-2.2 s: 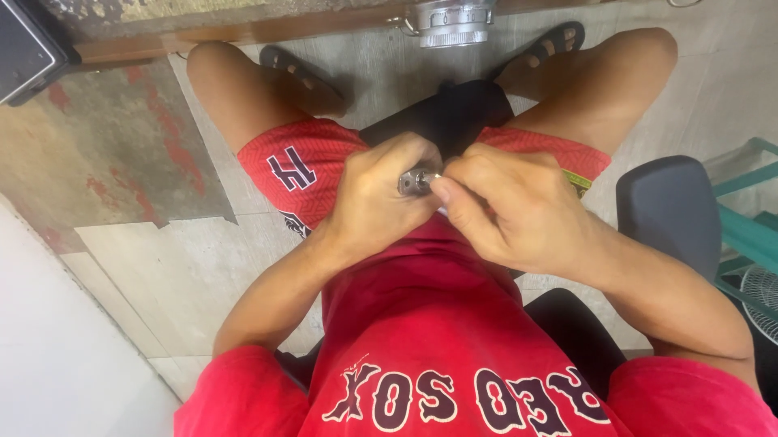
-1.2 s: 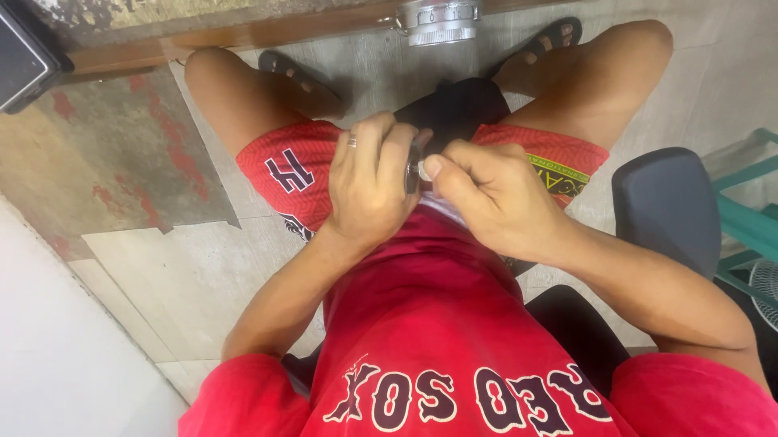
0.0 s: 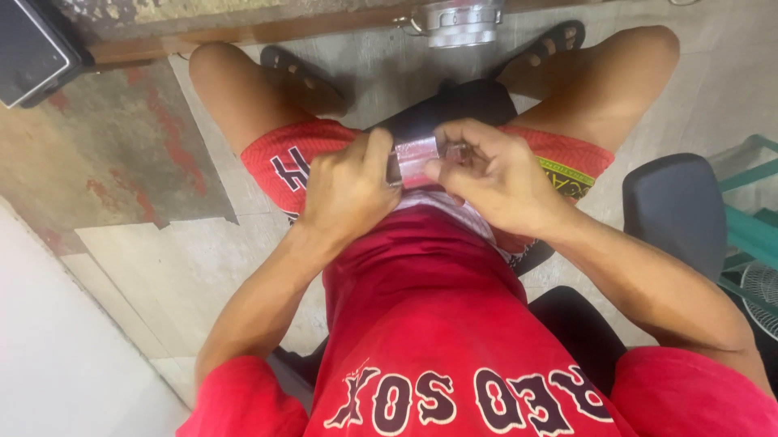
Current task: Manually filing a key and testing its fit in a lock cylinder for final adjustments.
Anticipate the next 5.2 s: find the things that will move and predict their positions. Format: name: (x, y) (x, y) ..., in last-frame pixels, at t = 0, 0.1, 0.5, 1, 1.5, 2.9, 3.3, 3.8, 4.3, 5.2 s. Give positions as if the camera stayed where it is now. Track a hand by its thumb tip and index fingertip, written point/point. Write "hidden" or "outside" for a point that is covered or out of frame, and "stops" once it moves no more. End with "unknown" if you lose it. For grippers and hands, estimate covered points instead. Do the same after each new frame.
silver padlock: (417, 161) (419, 157) (412, 176) (413, 175) (406, 182) (412, 194) (416, 199) (425, 204) (435, 200) (432, 193)
small metal key: (447, 151) (447, 152) (444, 157) (441, 163) (435, 177) (448, 190) (451, 193) (458, 200) (452, 199) (458, 186)
left hand: (391, 161)/(386, 152) (389, 157)/(397, 123) (414, 170)/(414, 131) (422, 163)/(438, 136) (439, 196)/(441, 178) (462, 200)/(448, 189) (468, 209)/(453, 197) (467, 208)/(458, 199) (466, 199)/(460, 187) (475, 195)/(459, 195)
right hand: (434, 168)/(431, 146) (436, 167)/(429, 145) (416, 186)/(415, 159) (436, 172)/(440, 167) (441, 183)/(435, 175) (478, 180)/(469, 183) (480, 177)/(469, 188) (477, 201)/(476, 197) (469, 207)/(468, 197) (468, 193)/(463, 179)

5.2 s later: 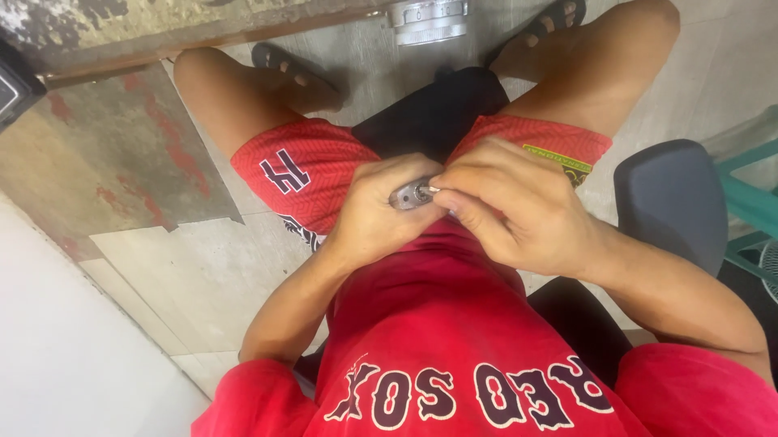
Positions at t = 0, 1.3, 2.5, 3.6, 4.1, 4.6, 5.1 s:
silver padlock: (412, 194) (420, 187) (409, 189) (413, 185) (415, 200) (414, 213) (415, 209)
small metal key: (432, 189) (435, 188) (429, 186) (470, 157) (475, 172) (471, 194) (469, 195)
left hand: (456, 195)/(440, 195) (428, 160)/(426, 149) (444, 196)/(432, 194) (471, 176)/(447, 170) (466, 193)/(455, 180) (465, 202)/(451, 195) (460, 198)/(450, 190)
right hand: (442, 197)/(437, 182) (445, 179)/(447, 216) (442, 193)/(428, 182) (499, 151)/(480, 136) (499, 171)/(486, 154) (489, 204)/(485, 178) (487, 204)/(483, 178)

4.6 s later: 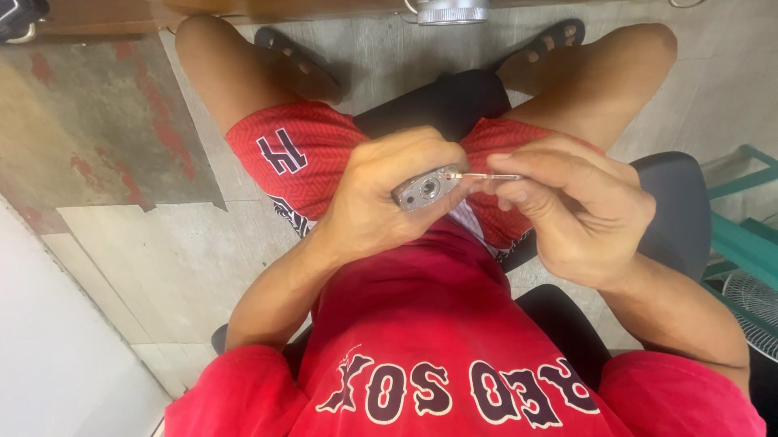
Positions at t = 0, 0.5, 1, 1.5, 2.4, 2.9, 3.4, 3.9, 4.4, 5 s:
silver padlock: (425, 188) (427, 186) (427, 179) (429, 169) (429, 170) (429, 181) (428, 184) (441, 179) (435, 134) hidden
small metal key: (484, 176) (482, 175) (471, 180) (456, 169) (443, 172) (449, 175) (447, 185) (473, 179) (559, 136) (669, 195)
left hand: (479, 181)/(465, 173) (473, 178)/(464, 167) (477, 169)/(461, 163) (459, 147)/(435, 153) (457, 143)/(437, 149) (459, 181)/(443, 181) (471, 185)/(460, 180) (451, 164)/(464, 170) (445, 147)/(448, 88) outside
right hand: (501, 186)/(499, 161) (500, 185)/(498, 160) (496, 187)/(488, 173) (472, 170)/(476, 165) (473, 170)/(463, 174) (457, 187)/(461, 149) (461, 196)/(457, 179) (471, 179)/(475, 172) (586, 154)/(577, 118) (698, 227)/(707, 188)

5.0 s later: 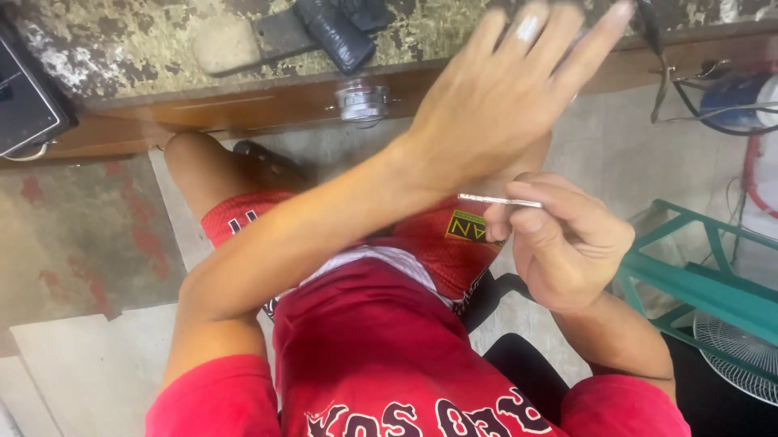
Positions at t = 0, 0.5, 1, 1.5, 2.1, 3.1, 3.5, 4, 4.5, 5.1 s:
small metal key: (500, 200) (500, 174) (303, 117) (181, 48) (186, 43) (168, 29) (162, 30) (152, 28) (150, 28) (146, 23)
flat metal file with black handle: (332, 30) (332, 30) (332, 30) outside (296, 100) (285, 79) (275, 64) (304, 112) (296, 95) (286, 73)
left hand: (555, 73)/(622, 3) (537, 49)/outside (291, 137)/(308, 112) (140, 87)/(158, 51) (140, 61)/(171, 48) (109, 62)/(164, 40) (109, 64)/(159, 37) (96, 60)/(163, 41) (95, 63)/(156, 39) (93, 59)/(152, 37)
right hand: (522, 218)/(519, 192) (504, 197)/(520, 174) (310, 146)/(300, 125) outside (301, 152)/(284, 104) (279, 128)/(261, 79) (275, 124)/(255, 73) (286, 155)/(279, 112) (281, 150)/(272, 104) (281, 141)/(265, 88)

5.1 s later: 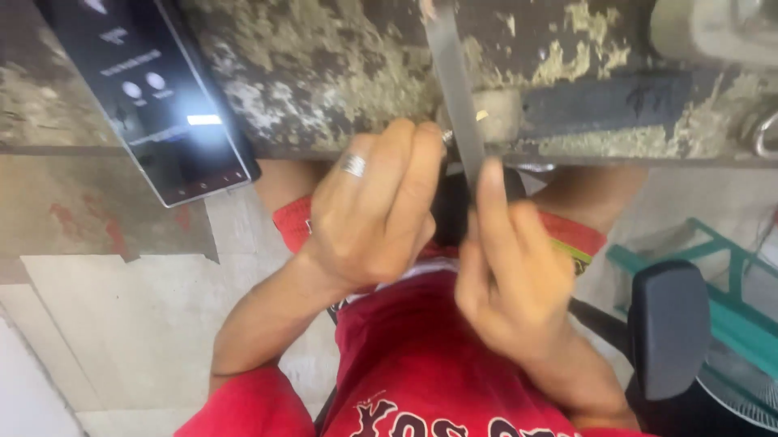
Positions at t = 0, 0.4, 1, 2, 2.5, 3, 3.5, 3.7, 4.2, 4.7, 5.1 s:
small metal key: (451, 132) (470, 119) (461, 136) (455, 139) (454, 137) (468, 125) (454, 142) (457, 142) (458, 129) (485, 119) (482, 112)
flat metal file with black handle: (462, 112) (471, 183) (505, 94) (458, 111) (455, 97) (534, 128) (496, 154) (495, 157) (503, 155) (474, 156) (448, 92)
left hand: (396, 186)/(426, 130) (382, 175)/(426, 130) (405, 178)/(431, 134) (425, 168)/(429, 133) (428, 160)/(431, 133) (376, 165)/(426, 134) (434, 154)/(432, 127) (430, 153)/(437, 141) (385, 157)/(431, 138) (413, 177)/(436, 128) (427, 174)/(435, 125)
right hand: (479, 218)/(495, 170) (484, 248)/(496, 218) (512, 190)/(531, 145) (485, 204)/(492, 161) (486, 192)/(491, 149) (548, 226)/(564, 187) (514, 232)/(533, 205) (517, 236)/(532, 204) (524, 234)/(536, 201) (500, 237)/(511, 200) (481, 198)/(489, 148)

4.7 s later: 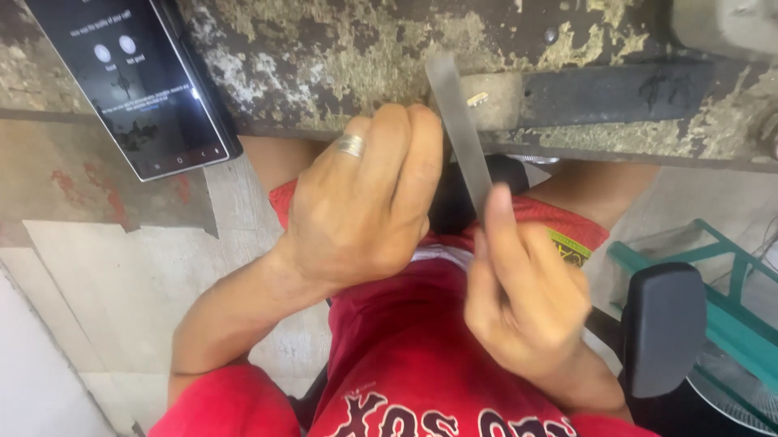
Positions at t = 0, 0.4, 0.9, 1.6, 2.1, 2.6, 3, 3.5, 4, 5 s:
small metal key: (472, 102) (470, 94) (465, 99) (444, 107) (458, 110) (445, 115) (443, 112) (442, 112) (444, 111) (470, 108)
flat metal file with black handle: (466, 143) (441, 72) (465, 183) (450, 80) (505, 79) (437, 62) (461, 50) (442, 52) (449, 98) (459, 144)
left hand: (388, 162)/(421, 110) (405, 159)/(421, 106) (390, 157)/(414, 110) (375, 165)/(417, 99) (376, 162)/(419, 111) (375, 156)/(417, 107) (372, 154)/(417, 106) (362, 151)/(414, 110) (367, 155)/(413, 105) (386, 168)/(419, 116)
right hand: (488, 230)/(501, 191) (472, 188)/(481, 134) (482, 252)/(495, 219) (469, 182)/(485, 132) (513, 182)/(539, 139) (465, 162)/(475, 109) (482, 148)/(495, 98) (467, 155)/(481, 105) (471, 195)/(486, 150) (483, 231)/(497, 196)

